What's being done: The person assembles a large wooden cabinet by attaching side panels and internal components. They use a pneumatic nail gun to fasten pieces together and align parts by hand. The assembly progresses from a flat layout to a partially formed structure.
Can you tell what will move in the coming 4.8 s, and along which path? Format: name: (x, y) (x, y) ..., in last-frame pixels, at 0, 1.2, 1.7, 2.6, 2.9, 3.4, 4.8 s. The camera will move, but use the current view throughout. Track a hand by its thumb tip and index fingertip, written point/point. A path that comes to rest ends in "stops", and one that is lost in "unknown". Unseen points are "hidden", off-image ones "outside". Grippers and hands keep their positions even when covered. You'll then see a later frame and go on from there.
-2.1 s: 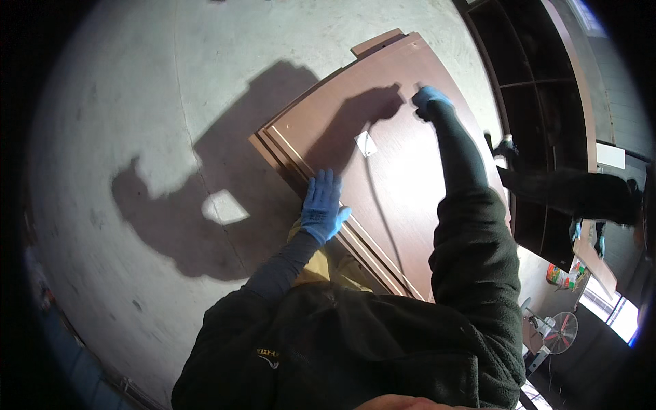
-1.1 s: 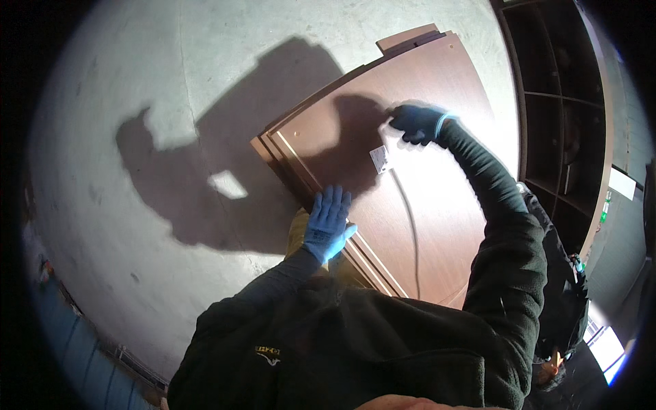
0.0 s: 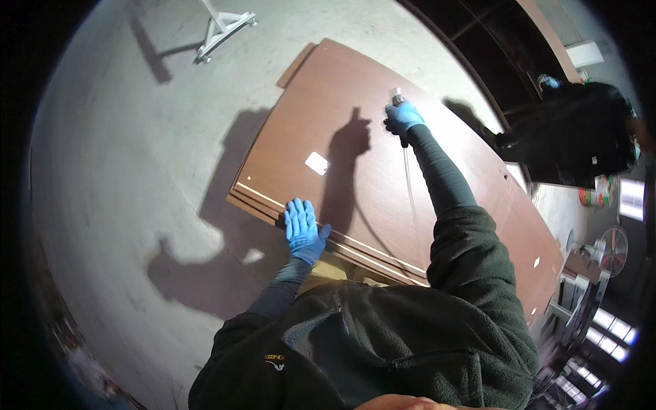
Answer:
pneumatic gun with air hose: (397, 104) (457, 314) (475, 357) (520, 332) (521, 319) (525, 315) (556, 246)
left hand: (328, 225)/(306, 201) (418, 281)/(433, 258) (457, 306)/(473, 292) (524, 302)/(532, 295) (521, 301)/(531, 296) (523, 309)/(531, 298) (515, 318)/(520, 313)
right hand: (383, 107)/(384, 113) (454, 313)/(449, 313) (474, 356)/(472, 355) (519, 335)/(517, 329) (522, 320)/(518, 320) (529, 310)/(525, 309) (556, 249)/(555, 247)

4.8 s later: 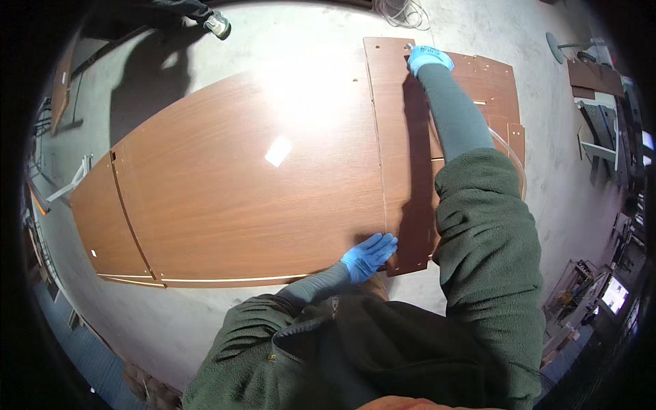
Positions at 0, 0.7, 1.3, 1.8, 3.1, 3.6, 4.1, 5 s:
pneumatic gun with air hose: (411, 53) (430, 259) (404, 283) hidden (373, 226) (349, 218) (339, 217) (419, 257)
large brown panel with white label: hidden (124, 61) (124, 61) (124, 61) (225, 199) (240, 196) (235, 183) (229, 163)
left hand: (381, 263)/(393, 247) (382, 269)/(390, 242) (282, 282)/(289, 271) (242, 291)/(257, 286) (236, 262)/(245, 257) (232, 262)/(241, 257) (227, 258)/(240, 263) (248, 260)/(254, 263)
right hand: (411, 58)/(415, 56) (427, 270)/(427, 252) (396, 292)/(399, 289) (381, 302)/(389, 296) (365, 229)/(372, 224) (345, 225)/(356, 220) (339, 225)/(348, 217) (412, 255)/(414, 253)

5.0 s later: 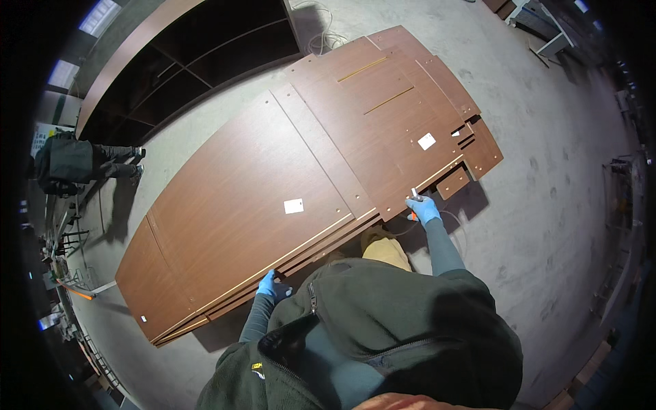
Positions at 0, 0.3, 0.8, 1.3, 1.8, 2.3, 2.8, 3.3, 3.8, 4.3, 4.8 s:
pneumatic gun with air hose: (415, 201) (408, 202) (405, 201) (419, 190) (413, 200) (443, 169) (437, 176) (387, 224) (350, 254) (353, 253) (312, 244)
narrow brown wooden plank: (344, 133) (344, 133) (344, 133) (344, 133) (348, 132) (327, 142) (255, 257) (270, 300) (271, 316) (251, 320) (210, 320)
left hand: (274, 267)/(283, 273) (325, 249)/(313, 259) (337, 249)/(332, 257) (344, 230)/(344, 237) (357, 156)/(358, 161) (335, 182)/(328, 174) (283, 291)/(270, 289) (298, 323)/(290, 320) (296, 329)/(287, 324) (266, 327)/(260, 327) (219, 321)/(220, 325)
right hand: (407, 201)/(410, 201) (400, 200)/(401, 202) (399, 203)/(401, 206) (414, 193)/(414, 193) (410, 208)/(411, 206) (437, 171)/(439, 176) (438, 180)/(440, 182) (380, 226)/(382, 232) (343, 262)/(347, 262) (351, 261)/(353, 259) (310, 252)/(312, 250)

